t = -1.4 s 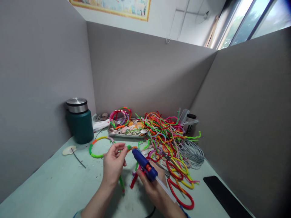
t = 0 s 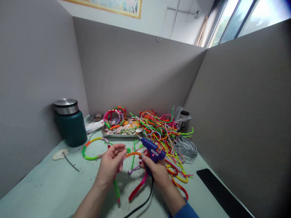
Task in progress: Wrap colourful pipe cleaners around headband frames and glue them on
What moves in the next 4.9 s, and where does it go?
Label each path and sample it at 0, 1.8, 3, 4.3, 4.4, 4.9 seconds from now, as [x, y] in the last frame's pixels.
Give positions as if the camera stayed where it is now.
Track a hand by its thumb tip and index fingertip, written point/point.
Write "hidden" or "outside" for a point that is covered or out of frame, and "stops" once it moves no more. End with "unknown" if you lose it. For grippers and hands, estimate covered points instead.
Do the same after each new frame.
left hand: [128, 149]/[124, 147] [133, 160]/[137, 150] [131, 154]/[132, 152] [132, 157]/[134, 152] [132, 156]/[132, 150] [132, 156]/[132, 154]

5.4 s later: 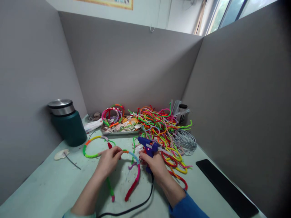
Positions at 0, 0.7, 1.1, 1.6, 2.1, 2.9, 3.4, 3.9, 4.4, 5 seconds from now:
blue hot glue gun: [149, 147] [148, 147] [145, 150] [140, 156] [138, 157] stops
left hand: [123, 151]/[124, 155] [125, 150]/[125, 146] [126, 151]/[126, 152] [122, 148]/[122, 152] stops
right hand: [140, 152]/[142, 151] [140, 154]/[140, 154] [138, 158]/[137, 158] [137, 164]/[136, 166] [133, 165]/[132, 162] [133, 166]/[133, 166] [133, 166]/[134, 167] [133, 166]/[132, 164] [133, 165]/[135, 168] [132, 166]/[135, 168]

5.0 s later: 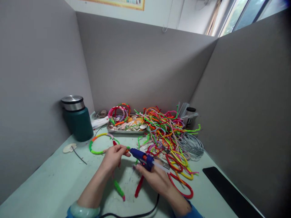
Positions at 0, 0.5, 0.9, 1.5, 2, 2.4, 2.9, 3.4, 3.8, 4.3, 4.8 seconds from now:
blue hot glue gun: [143, 158] [144, 158] [148, 154] [152, 152] [155, 150] stops
multicoloured pipe-cleaner-wrapped headband: [128, 151] [129, 151] [130, 151] [133, 152] [136, 151] [136, 151] [136, 151] [136, 150] [136, 147] stops
left hand: [128, 146]/[128, 151] [128, 146]/[128, 151] [128, 146]/[128, 151] [132, 147]/[130, 150] [134, 149]/[132, 152] [134, 153]/[133, 154] [135, 152]/[138, 152] [135, 151]/[134, 145] [132, 151]/[133, 146] [131, 148]/[133, 146] [132, 149]/[133, 143]
right hand: [138, 166]/[140, 168] [139, 166]/[141, 170] [143, 159]/[143, 157] [145, 157]/[145, 157] [147, 154]/[147, 156] [147, 154]/[147, 155] [147, 154]/[147, 155] [147, 153]/[147, 153] [148, 153]/[148, 150] [147, 155]/[148, 152] [147, 154]/[149, 149]

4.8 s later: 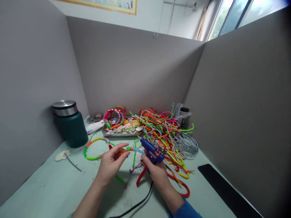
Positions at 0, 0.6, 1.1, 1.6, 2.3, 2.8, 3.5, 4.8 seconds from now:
blue hot glue gun: [153, 151] [149, 151] [140, 161] [138, 177] [157, 182] stops
multicoloured pipe-cleaner-wrapped headband: [131, 150] [125, 151] [123, 155] [124, 155] [126, 155] [126, 154] [126, 155] [132, 155]
red pipe cleaner: hidden hidden hidden hidden [148, 157] [148, 147] [171, 120] [131, 153]
left hand: [128, 152]/[129, 146] [124, 152]/[123, 149] [117, 152]/[118, 150] unknown
right hand: [144, 156]/[145, 151] [144, 154]/[146, 154] [139, 168]/[139, 160] [140, 190]/[141, 177] [157, 161]/[159, 162] [153, 143]/[152, 144] [179, 121]/[178, 121] [134, 152]/[135, 152]

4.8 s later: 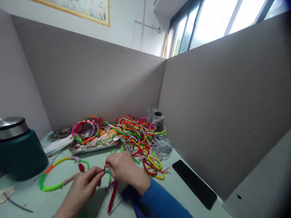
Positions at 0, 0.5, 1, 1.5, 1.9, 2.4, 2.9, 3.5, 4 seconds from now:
multicoloured pipe-cleaner-wrapped headband: [105, 171] [106, 171] [103, 171] [100, 172] [102, 172] [101, 171] [101, 172] [102, 174] [95, 174]
red pipe cleaner: [105, 168] [106, 168] [102, 171] [104, 162] [109, 159] [121, 157] stops
red pipe cleaner: hidden hidden hidden hidden hidden hidden [135, 122] [110, 145] [102, 165]
left hand: [105, 173]/[103, 178] [106, 172]/[106, 174] [100, 168]/[101, 172] [97, 166]/[97, 174] [99, 168]/[99, 176] [100, 167]/[99, 171] [101, 167]/[100, 173] [100, 166]/[103, 165] [89, 163]/[97, 163]
right hand: [107, 167]/[109, 166] [110, 163]/[111, 164] [107, 174]/[109, 177] [119, 155]/[118, 156] [126, 148]/[128, 151] [140, 135]/[138, 136] [139, 117]/[137, 118] [122, 156]/[119, 155] [118, 165]/[110, 168]

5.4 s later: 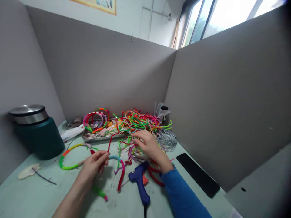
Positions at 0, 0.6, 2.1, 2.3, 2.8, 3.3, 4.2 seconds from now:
multicoloured pipe-cleaner-wrapped headband: [111, 157] [111, 158] [110, 159] [111, 159] [114, 163] [115, 162] [112, 159]
red pipe cleaner: [111, 137] [111, 135] [112, 133] [114, 135] [123, 141] [122, 142] [111, 156]
red-handled scissors: [153, 171] [155, 168] [166, 143] [148, 165] [124, 168] [122, 168] [152, 176]
left hand: [111, 153]/[110, 156] [108, 152]/[107, 152] [109, 151]/[108, 151] [109, 152]/[109, 153] [115, 157]/[115, 158] [115, 158]/[115, 160] [110, 153]/[110, 153]
right hand: [135, 140]/[132, 138] [158, 174]/[159, 175] [163, 143]/[159, 136] [143, 168]/[139, 151] [118, 173]/[121, 163] [117, 172]/[121, 166] [132, 148]/[133, 150]

